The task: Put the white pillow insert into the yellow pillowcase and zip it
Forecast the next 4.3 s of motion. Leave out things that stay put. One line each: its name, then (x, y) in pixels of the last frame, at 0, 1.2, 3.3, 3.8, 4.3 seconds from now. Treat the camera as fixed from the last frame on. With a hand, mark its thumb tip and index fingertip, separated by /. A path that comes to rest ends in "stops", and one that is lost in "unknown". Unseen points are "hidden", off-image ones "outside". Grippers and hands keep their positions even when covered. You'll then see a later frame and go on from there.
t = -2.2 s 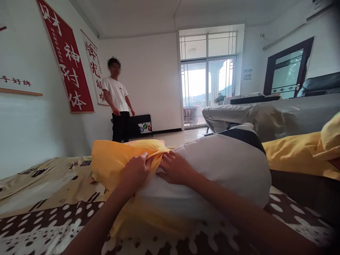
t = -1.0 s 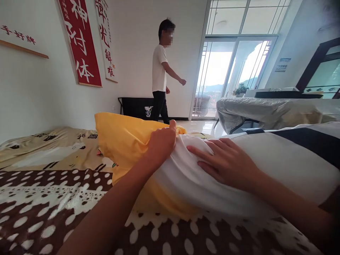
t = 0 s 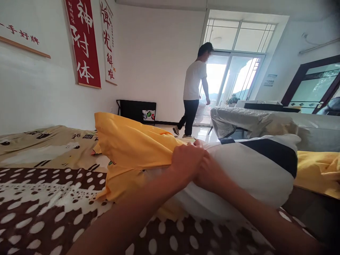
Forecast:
white pillow insert with dark stripe: (231, 178) (246, 189) (236, 186) (233, 185) (227, 178)
yellow pillowcase: (138, 156) (141, 171) (134, 172) (136, 166) (131, 165)
right hand: (188, 165)/(181, 163) (167, 129)/(172, 140) (126, 130)/(134, 135) (115, 131)/(118, 131) (111, 127)/(115, 131)

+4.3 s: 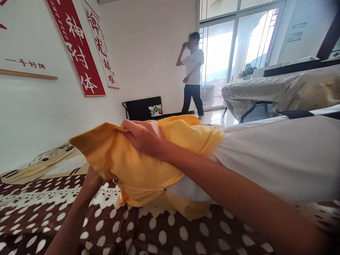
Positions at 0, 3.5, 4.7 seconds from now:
white pillow insert with dark stripe: (255, 161) (249, 157) (243, 155)
yellow pillowcase: (146, 163) (151, 167) (148, 170)
right hand: (120, 130)/(124, 134) (188, 136)/(192, 136) (202, 120)/(204, 124)

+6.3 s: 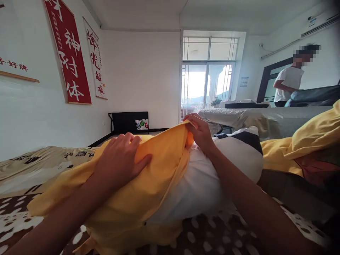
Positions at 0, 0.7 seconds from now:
left hand: (149, 153)/(138, 145) (147, 153)/(141, 162)
right hand: (185, 122)/(186, 126) (192, 141)/(186, 140)

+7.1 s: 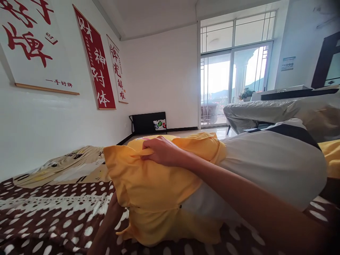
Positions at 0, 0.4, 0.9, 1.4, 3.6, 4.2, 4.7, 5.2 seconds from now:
white pillow insert with dark stripe: (255, 174) (261, 173) (260, 171) (253, 179) (211, 170) (221, 189) (240, 177) (245, 187)
yellow pillowcase: (159, 190) (158, 191) (156, 187) (155, 191) (124, 171) (132, 185) (133, 179) (147, 178)
left hand: (126, 195)/(126, 191) (126, 190)/(123, 184) (122, 195)/(123, 191) unknown
right hand: (143, 158)/(148, 154) (131, 160)/(129, 162) (133, 160)/(137, 153) (167, 162)/(172, 160) (201, 123)/(195, 120) (198, 147)/(198, 145) (208, 127)/(206, 129) (198, 150)/(194, 151)

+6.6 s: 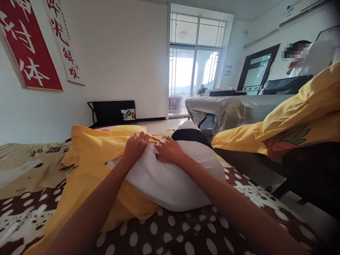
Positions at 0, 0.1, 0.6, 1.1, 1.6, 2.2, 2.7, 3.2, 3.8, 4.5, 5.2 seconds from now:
white pillow insert with dark stripe: (173, 174) (173, 172) (176, 163) (179, 157) (178, 168) (178, 172) (181, 172) (176, 172) (184, 165) (187, 168) (192, 152)
yellow pillowcase: (96, 177) (98, 175) (94, 189) (95, 184) (97, 188) (98, 190) (102, 185) (91, 185) (102, 175) (113, 192) (111, 199)
left hand: (142, 139)/(144, 138) (136, 140)/(138, 139) (148, 179)/(148, 173) (162, 183)/(160, 183) (154, 172)/(151, 176) (143, 169)/(144, 165) (125, 203)/(131, 194) (133, 183)/(134, 187) (143, 159)/(141, 165) (139, 161)/(141, 161) (152, 164)/(152, 169)
right hand: (156, 153)/(158, 150) (157, 150)/(159, 147) (166, 190)/(158, 171) (156, 164)/(148, 163) (161, 180)/(157, 182) (165, 205)/(158, 194) (145, 181)/(148, 176) (150, 206)/(147, 196) (148, 170)/(145, 170) (144, 165)/(149, 162) unknown

